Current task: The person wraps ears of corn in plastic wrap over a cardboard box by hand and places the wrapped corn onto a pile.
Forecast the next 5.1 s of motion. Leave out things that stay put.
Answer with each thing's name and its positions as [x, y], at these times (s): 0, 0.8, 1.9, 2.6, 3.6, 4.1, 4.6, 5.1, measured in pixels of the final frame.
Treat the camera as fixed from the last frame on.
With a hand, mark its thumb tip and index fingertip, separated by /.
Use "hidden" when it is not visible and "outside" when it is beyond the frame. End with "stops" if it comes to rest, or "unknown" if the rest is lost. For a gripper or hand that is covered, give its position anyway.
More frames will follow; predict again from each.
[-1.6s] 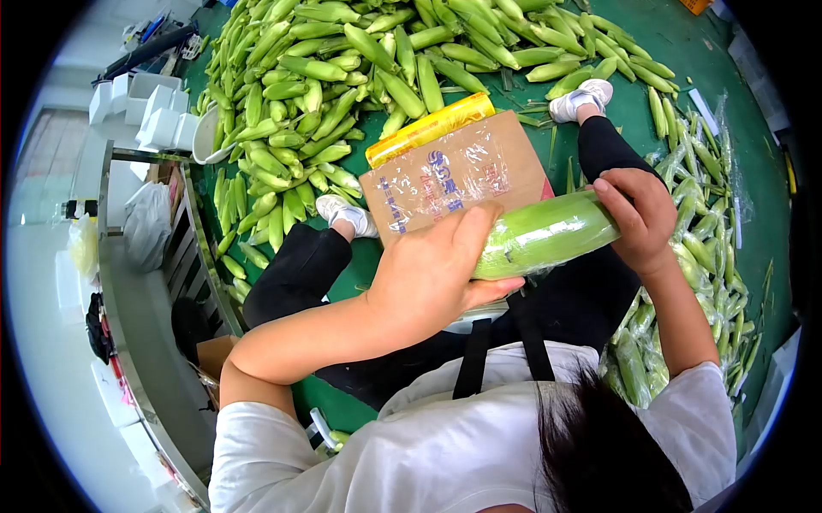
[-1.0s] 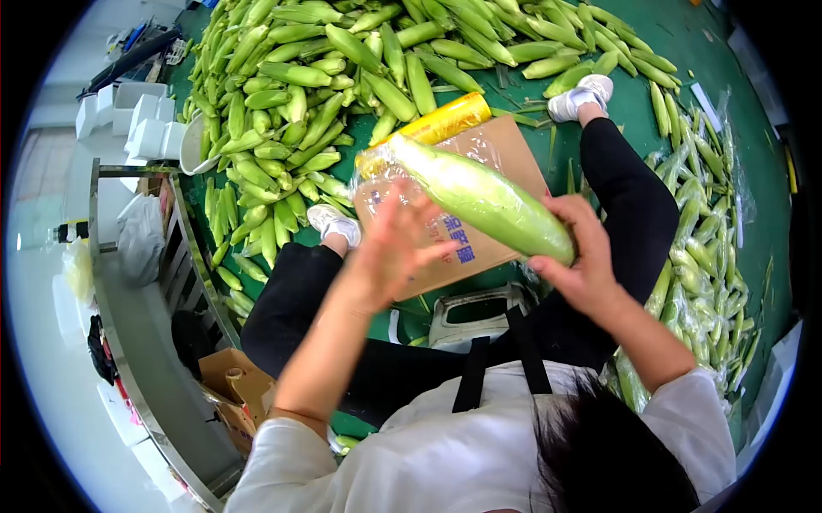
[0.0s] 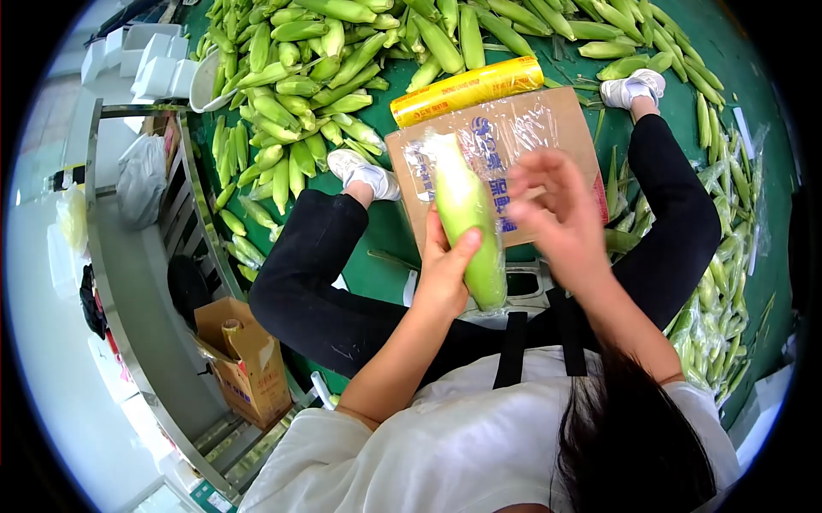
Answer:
large pale green ear of corn: [467, 224] [478, 262] [480, 277] [495, 289] [473, 213] [466, 243] [452, 263] [451, 261]
left hand: [479, 229]/[455, 195] [435, 270]/[508, 238] [451, 243]/[511, 259] [479, 250]/[525, 269] [450, 192]/[489, 193] [450, 241]/[478, 220] [409, 250]/[478, 236] [427, 244]/[478, 239]
right hand: [505, 205]/[522, 163] [584, 151]/[576, 165] [528, 241]/[523, 235] [538, 265]/[523, 250] [542, 175]/[554, 169] [479, 182]/[481, 174] [478, 207]/[476, 208] [515, 178]/[513, 161]

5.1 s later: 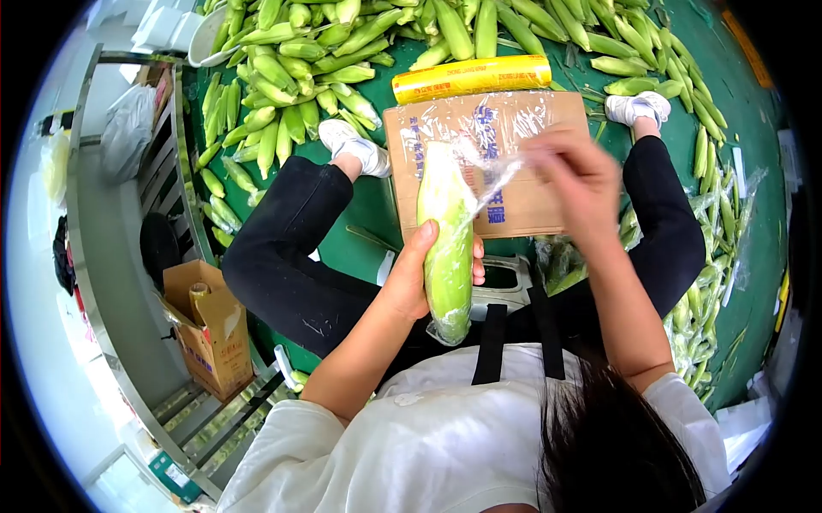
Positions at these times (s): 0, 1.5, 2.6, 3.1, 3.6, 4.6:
large pale green ear of corn: [446, 241] [733, 208] hidden hidden hidden hidden
green ear of corn: [485, 28] [485, 28] [462, 148] [484, 142] [464, 140] [477, 113]
left hand: [424, 219]/[474, 223] [474, 207]/[478, 170] [473, 208]/[483, 179] [456, 165]/[465, 126] [433, 194]/[436, 175] [469, 37]/[458, 25]
right hand: [527, 164]/[527, 148] [723, 228]/[738, 226] [482, 157]/[461, 125] [548, 171]/[546, 177] [494, 158]/[482, 137] [465, 123]/[464, 94]

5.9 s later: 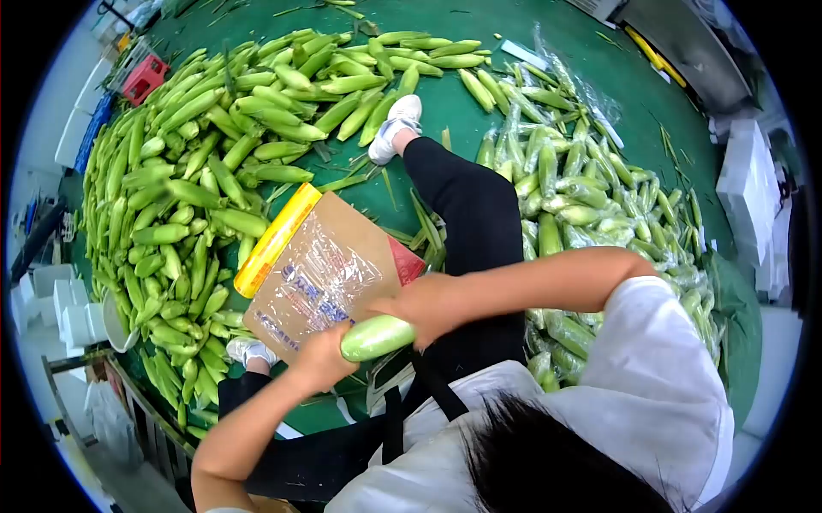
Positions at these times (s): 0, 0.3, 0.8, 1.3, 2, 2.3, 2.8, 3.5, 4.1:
green ear of corn: [379, 336] [507, 118] hidden hidden hidden hidden hidden hidden hidden
plump green ear of corn: [239, 222] [239, 222] [232, 226] [299, 288] [309, 322] [286, 291] [313, 309] [352, 312] [501, 110]
left hand: [361, 360]/[366, 334] [289, 242]/[289, 230] [234, 218]/[227, 230] [314, 301]/[296, 276] [291, 337]/[290, 336] [253, 256]/[241, 240] [305, 264]/[303, 244] [326, 337]/[315, 302] [263, 223]/[249, 237]
right hand: [420, 342]/[375, 313] [521, 151]/[527, 118] [385, 153]/[381, 139] [330, 258]/[334, 258] [332, 317]/[305, 309] [261, 269]/[255, 246] [320, 326]/[305, 318] [335, 326]/[344, 328] [501, 129]/[518, 113]

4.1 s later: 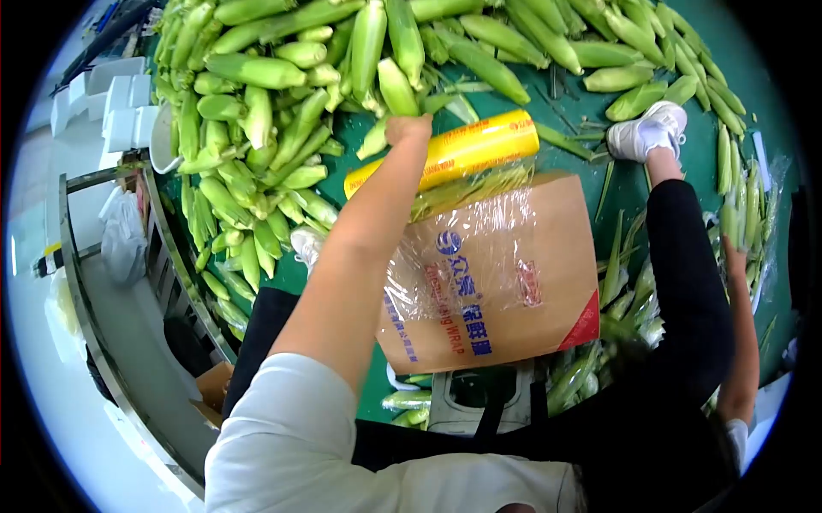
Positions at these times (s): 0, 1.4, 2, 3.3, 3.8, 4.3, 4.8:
green ear of corn: [399, 94] [445, 335] [442, 256] [525, 431] [729, 174] hidden hidden
slender green ear of corn: [375, 139] [375, 139] [375, 139] [375, 139] [404, 120] [385, 130] [457, 294]
left hand: [427, 116]/[395, 122] [401, 328]/[396, 323] [452, 209]/[461, 179] [505, 434]/[520, 409] [393, 123]/[399, 104] [397, 147]/[375, 119] [466, 306]/[465, 272]
right hand: [723, 233]/[740, 231] [473, 340]/[450, 317] [431, 276]/[416, 241] [533, 448]/[522, 408] [722, 199]/[735, 191] [578, 316]/[599, 296] [542, 334]/[548, 334]

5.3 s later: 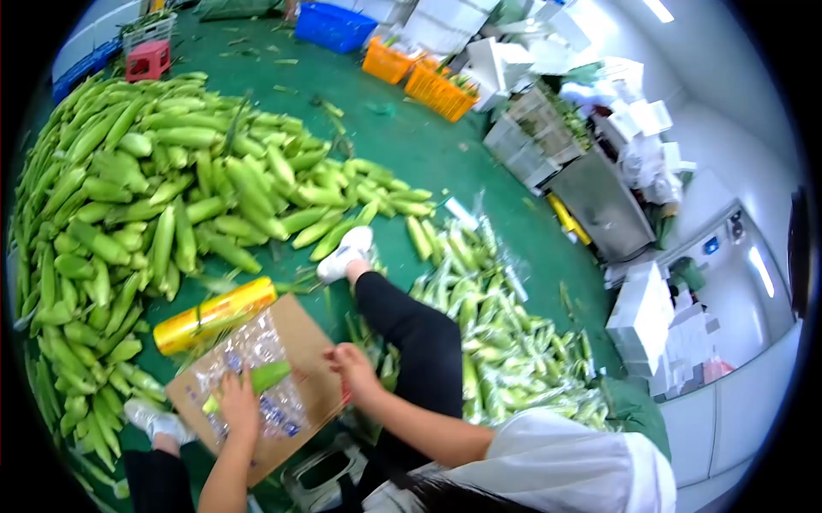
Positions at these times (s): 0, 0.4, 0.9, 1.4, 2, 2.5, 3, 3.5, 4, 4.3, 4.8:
slender green ear of corn: [250, 385] [253, 386] [247, 386] [247, 384] [248, 385] [236, 389] [255, 391] [230, 375] [273, 432] [327, 461] [399, 457]
left hand: [254, 394]/[244, 365] [257, 397]/[246, 372] [258, 409]/[264, 393] [257, 404]/[263, 391] [259, 409]/[265, 393] [263, 414]/[267, 398] [241, 466]/[241, 461] [202, 318]/[193, 289] [258, 357]/[253, 334] [305, 433]/[300, 406] [358, 481]/[360, 453]
right hand: [337, 349]/[332, 352] [317, 390]/[323, 391] [332, 387]/[332, 387] [298, 403]/[302, 396] [326, 332]/[321, 349] [266, 378]/[262, 365] [280, 390]/[255, 383] [215, 341]/[215, 318] [301, 441]/[276, 442] [354, 469]/[326, 457] [390, 471]/[384, 475]

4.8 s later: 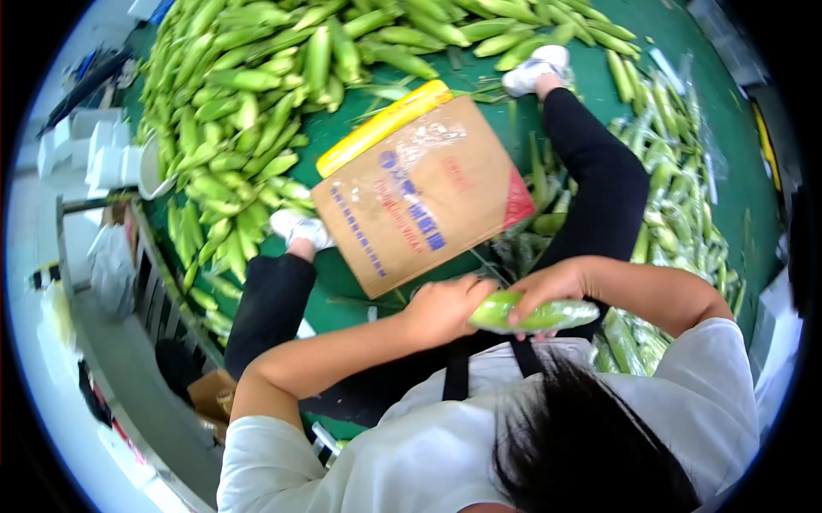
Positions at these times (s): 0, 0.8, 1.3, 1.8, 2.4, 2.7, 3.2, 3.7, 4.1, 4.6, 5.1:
slender green ear of corn: [529, 313] [689, 171] hidden hidden hidden hidden hidden hidden hidden hidden hidden
small ear of corn: [293, 190] [293, 190] [288, 188] [268, 284] hidden hidden hidden hidden hidden hidden hidden
light green ear of corn: [248, 110] [248, 110] [248, 110] [248, 110] [257, 111] [317, 159] [380, 144] [365, 162] [388, 194] [377, 160] [400, 225]
left hand: [474, 323]/[491, 291] [397, 217]/[382, 186] [299, 177]/[282, 192] [257, 304]/[246, 294] [226, 369]/[223, 364] [331, 190]/[310, 146] [375, 167]/[372, 134] [372, 215]/[367, 197] [352, 210]/[351, 207] [317, 100]/[310, 90] [428, 171]/[430, 148]
right hand: [510, 327]/[504, 327] [678, 186]/[691, 184] [498, 102]/[494, 84] [446, 121]/[446, 103] [249, 119]/[262, 108] [340, 159]/[327, 134] [455, 146]/[460, 147] [392, 166]/[371, 147] [424, 192]/[394, 178] [362, 131]/[361, 100] [417, 236]/[391, 219]

